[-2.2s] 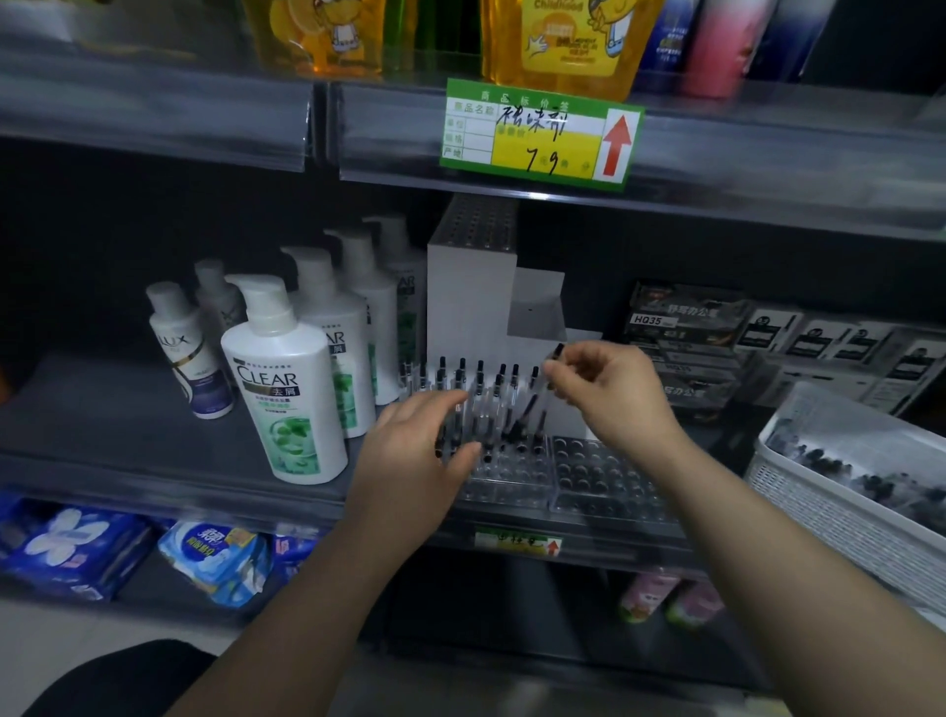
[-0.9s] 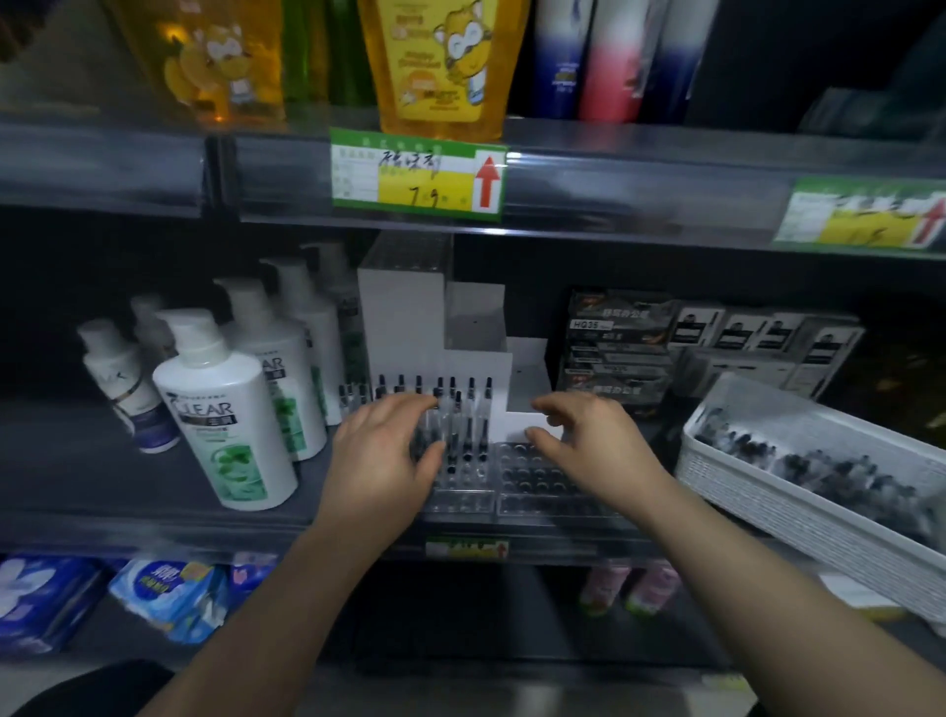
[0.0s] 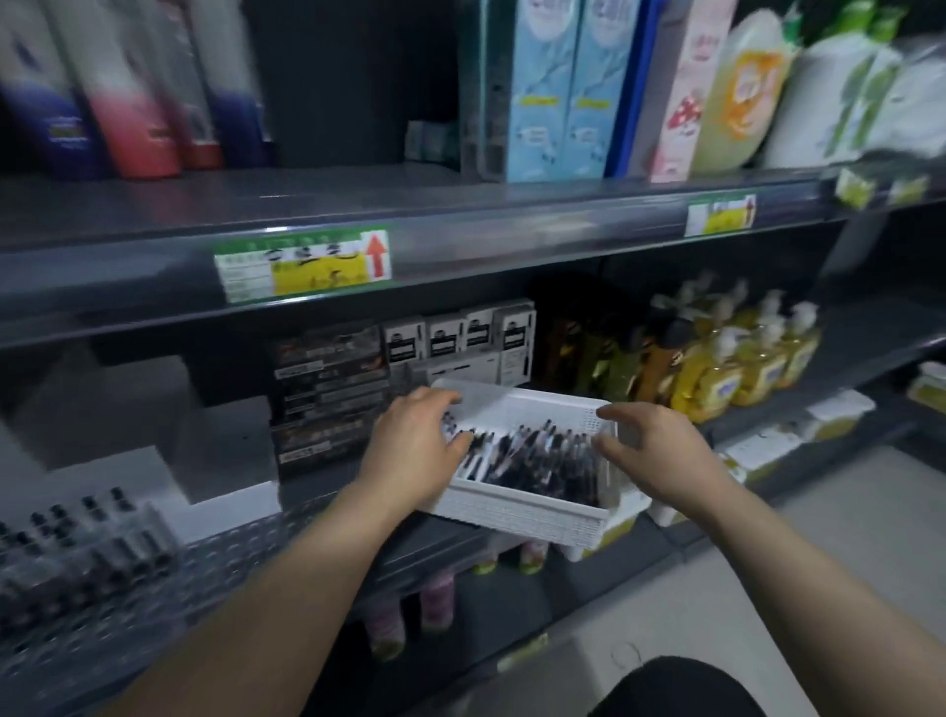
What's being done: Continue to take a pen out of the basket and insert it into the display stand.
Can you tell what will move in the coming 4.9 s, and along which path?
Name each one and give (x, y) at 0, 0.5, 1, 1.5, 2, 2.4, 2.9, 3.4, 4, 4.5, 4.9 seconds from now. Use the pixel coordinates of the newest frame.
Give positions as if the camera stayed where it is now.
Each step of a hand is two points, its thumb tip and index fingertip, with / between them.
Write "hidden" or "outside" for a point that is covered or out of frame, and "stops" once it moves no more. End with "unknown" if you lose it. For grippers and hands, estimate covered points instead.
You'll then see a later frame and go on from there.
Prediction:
bunch of black gel pens: hidden (521, 466) (526, 461) (497, 391) (371, 457) (268, 534) (247, 556) (261, 570) (235, 526) (257, 531) (280, 574)
left hand: (469, 432)/(458, 393) (560, 445)/(511, 442) (560, 458)/(522, 446) (525, 373)/(522, 389) (407, 431)/(410, 437) (316, 508)/(319, 494) (288, 531)/(296, 509) (299, 546)/(304, 536) (253, 480)/(271, 492) (283, 495)/(298, 506) (322, 545)/(332, 539)
right hand: (589, 432)/(596, 406) (596, 447)/(606, 413) (598, 447)/(602, 418) (601, 434)/(613, 410) (447, 405)/(442, 402) (285, 476)/(304, 496) (274, 490)/(273, 496) (326, 412)/(324, 425) (297, 521)/(291, 504) (319, 485)/(305, 482) (273, 499)/(264, 490)

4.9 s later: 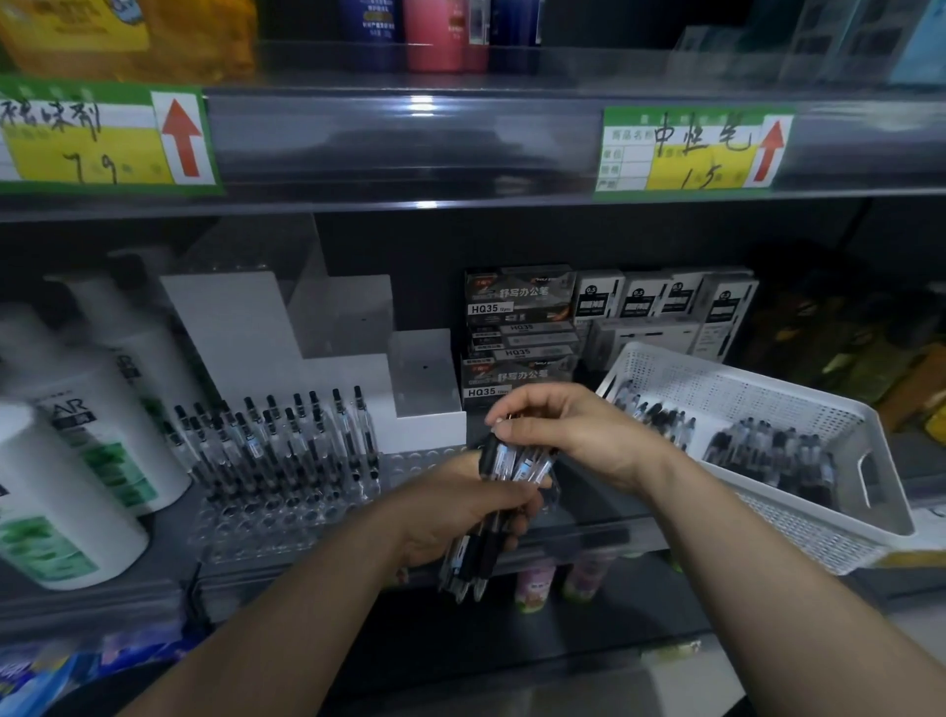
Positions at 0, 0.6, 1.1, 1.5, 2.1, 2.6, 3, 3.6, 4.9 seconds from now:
bunch of black gel pens: (492, 510) (492, 501) (484, 499) (479, 505) (446, 455) (463, 456) (497, 487) (505, 496) (465, 469)
left hand: (536, 491)/(541, 488) (539, 488)/(531, 489) (528, 480)/(531, 484) (527, 489)/(522, 481) (475, 421)/(481, 432) (492, 426)/(497, 427) (538, 481)/(547, 464) (542, 499)/(549, 480) (492, 453)/(495, 450)
right hand: (494, 432)/(485, 422) (510, 386)/(503, 384) (508, 379)/(500, 378) (517, 375)/(509, 373) (541, 393)/(549, 381) (527, 446)/(521, 448) (500, 434)/(499, 447) (503, 434)/(495, 435) (589, 364)/(591, 355)

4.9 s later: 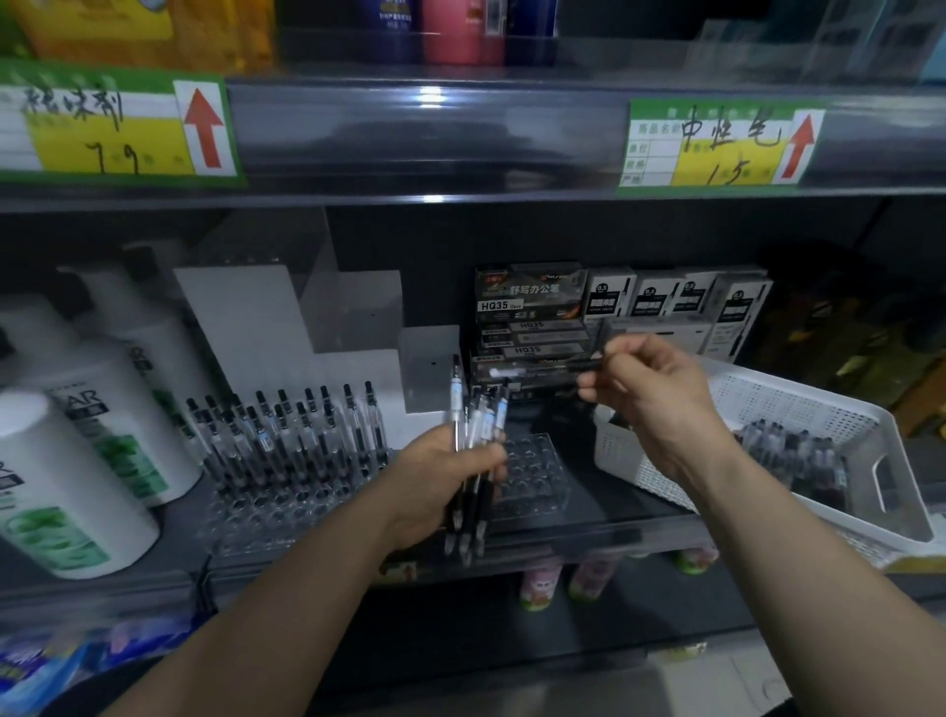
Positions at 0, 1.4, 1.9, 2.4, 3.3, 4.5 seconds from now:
bunch of black gel pens: (475, 466) (511, 478) (508, 471) (520, 488) (497, 458) (259, 425)
left hand: (503, 451)/(505, 447) (538, 468)/(551, 449) (530, 460)/(549, 442) (542, 478)/(566, 468) (526, 457)/(546, 447) (298, 430)/(296, 419)
right hand: (601, 362)/(604, 352) (510, 436)/(508, 442) (513, 427)/(512, 432) (497, 432)/(495, 449) (492, 395)/(491, 431) (422, 394)/(426, 384)

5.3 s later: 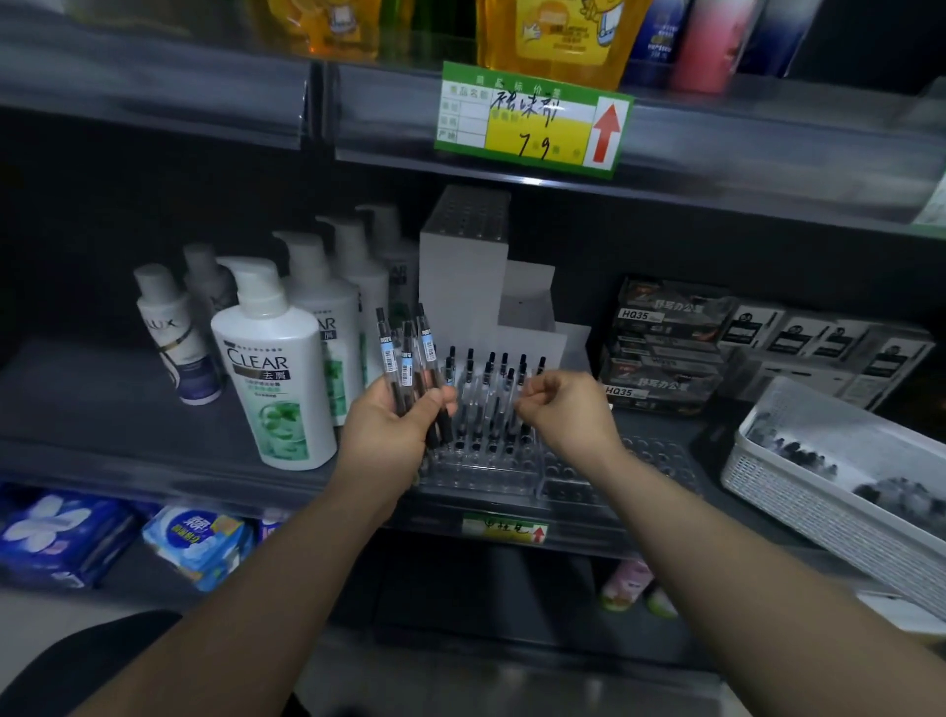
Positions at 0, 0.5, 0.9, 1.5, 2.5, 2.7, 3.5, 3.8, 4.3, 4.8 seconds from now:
bunch of black gel pens: (415, 377) (425, 383) (468, 416) (422, 409) (431, 435) (426, 439) (325, 414) (322, 416) (341, 434) (313, 430)
black gel pen: hidden hidden hidden hidden hidden hidden hidden hidden (367, 405) (434, 382)
left hand: (443, 388)/(440, 381) (450, 395)/(446, 388) (493, 428)/(487, 424) (437, 389)/(434, 406) (455, 424)/(461, 419) (450, 435)/(456, 425) (332, 419)/(346, 425) (328, 422)/(334, 427) (370, 427)/(373, 419) (335, 406)/(341, 419)
right hand: (522, 400)/(520, 403) (526, 403)/(527, 413) (519, 376)/(518, 374) (576, 362)/(571, 360) (494, 373)/(492, 368) (461, 373)/(463, 374) (400, 363)/(408, 381) (390, 376)/(403, 398) (383, 365)/(381, 368) (456, 341)/(455, 347)

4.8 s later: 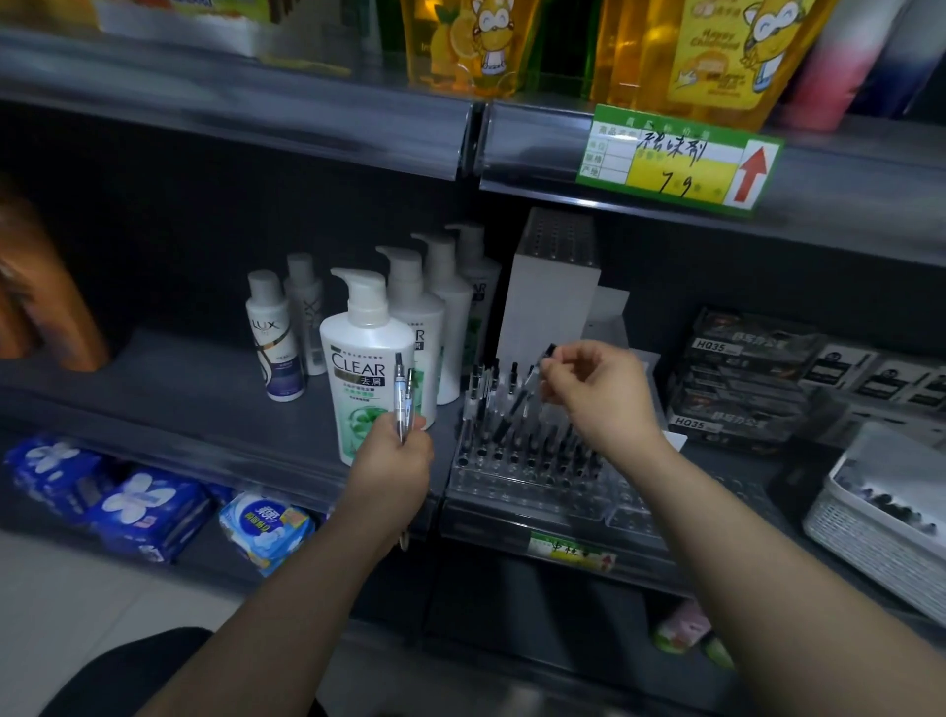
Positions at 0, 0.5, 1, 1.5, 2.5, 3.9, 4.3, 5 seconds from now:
bunch of black gel pens: (402, 436) (416, 432) (430, 435) (447, 443) (449, 423) (457, 411) (472, 427) hidden
black gel pen: (520, 399) (488, 424) hidden hidden hidden hidden hidden hidden
left hand: (424, 414)/(428, 428) (428, 419)/(445, 432) (446, 434)/(460, 429) (461, 435)/(478, 430) (458, 434)/(467, 436) (459, 419)/(474, 415) (484, 436)/(472, 423) (509, 444)/(498, 406)
right hand: (545, 361)/(545, 367) (496, 392)/(497, 404) (507, 393)/(505, 386) (505, 389)/(506, 406) (513, 403)/(516, 396) (530, 399)/(544, 424) (533, 400)/(542, 397) (569, 400)/(568, 401)

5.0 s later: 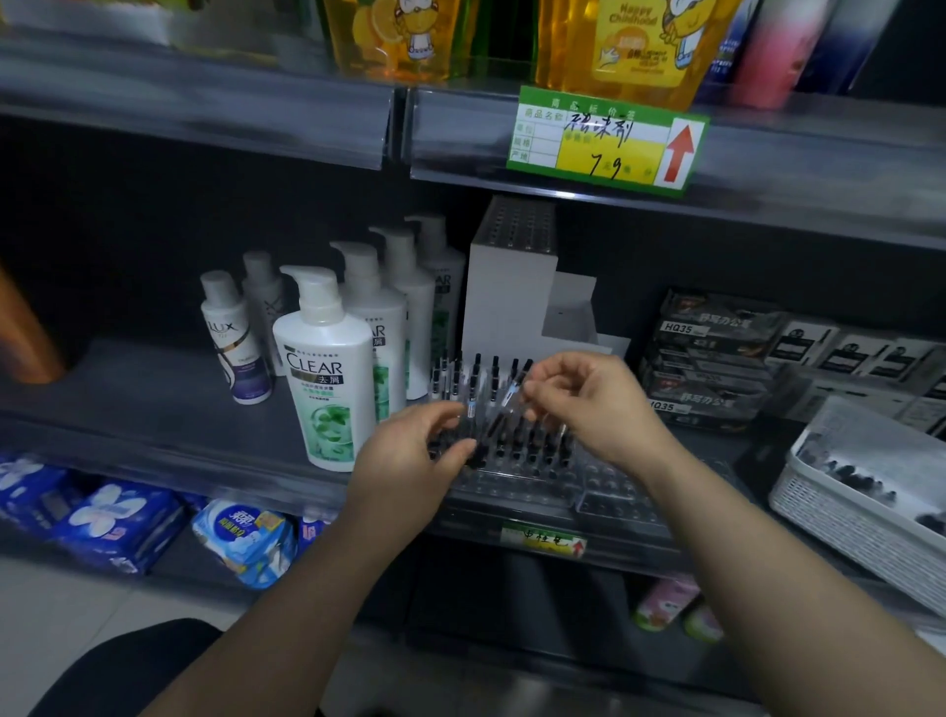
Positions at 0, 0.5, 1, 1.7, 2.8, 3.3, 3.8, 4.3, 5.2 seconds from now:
black gel pen: (500, 415) (520, 412) (512, 431) hidden hidden hidden hidden hidden hidden
bunch of black gel pens: hidden hidden hidden hidden outside outside (938, 518) (935, 422) (662, 424)
left hand: (471, 436)/(460, 399) (452, 461)/(443, 414) (453, 465)/(443, 422) (611, 422)/(601, 375) outside outside/(945, 527) outside outside (695, 401)/(677, 391)
right hand: (529, 389)/(527, 390) (534, 379)/(532, 383) (523, 406)/(525, 412) (704, 449)/(700, 404) outside outside outside outside (659, 507)/(659, 499)

